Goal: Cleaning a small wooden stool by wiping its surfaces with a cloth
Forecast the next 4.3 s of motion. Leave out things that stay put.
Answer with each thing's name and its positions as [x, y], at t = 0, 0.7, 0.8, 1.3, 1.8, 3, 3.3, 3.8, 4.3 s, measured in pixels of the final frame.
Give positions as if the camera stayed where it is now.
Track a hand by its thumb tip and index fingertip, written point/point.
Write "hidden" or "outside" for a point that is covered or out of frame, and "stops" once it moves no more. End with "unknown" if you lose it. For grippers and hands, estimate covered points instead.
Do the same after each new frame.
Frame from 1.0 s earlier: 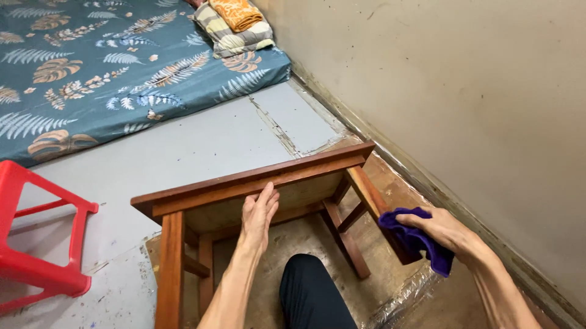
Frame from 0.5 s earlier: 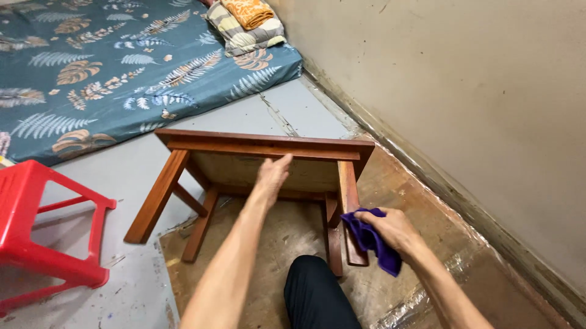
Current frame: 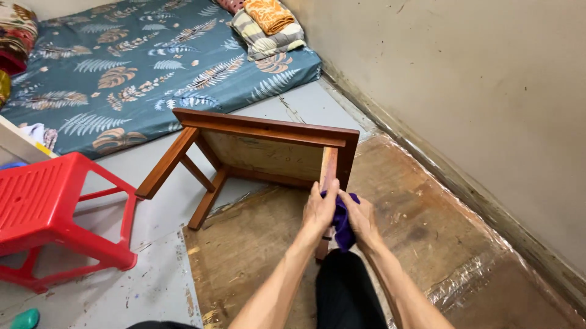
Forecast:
small wooden stool: [263, 160] [265, 146] [266, 146] [251, 126] [219, 106] [174, 113] [178, 105] [180, 110] [178, 113]
purple cloth: [342, 219] [319, 241] [322, 240] [336, 213] [313, 158] [170, 67] [48, 120] [269, 63] [194, 90]
left hand: [335, 179]/[317, 184] [322, 180]/[320, 169] [316, 180]/[314, 169] [259, 160]/[251, 161] [177, 168]/[193, 177] [118, 165]/[171, 195] [117, 166]/[164, 197] [122, 173]/[162, 208] [122, 174]/[162, 209]
right hand: [341, 195]/[339, 202] [320, 225]/[316, 228] [319, 224]/[315, 232] [335, 197]/[330, 197] [295, 140]/[301, 136] [168, 71]/[168, 55] [55, 130]/[40, 112] [265, 54]/[270, 42] [198, 92]/[198, 82]

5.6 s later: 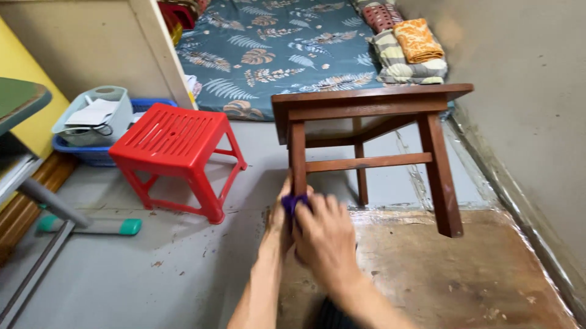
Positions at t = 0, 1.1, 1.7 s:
small wooden stool: [364, 126] [367, 134] [378, 147]
purple cloth: [295, 205] [441, 132] [470, 276]
left hand: [292, 186]/[301, 191] [291, 176]/[312, 209] [293, 194]/[316, 229]
right hand: [299, 219]/[299, 210] [442, 132]/[452, 121] [472, 254]/[474, 244]

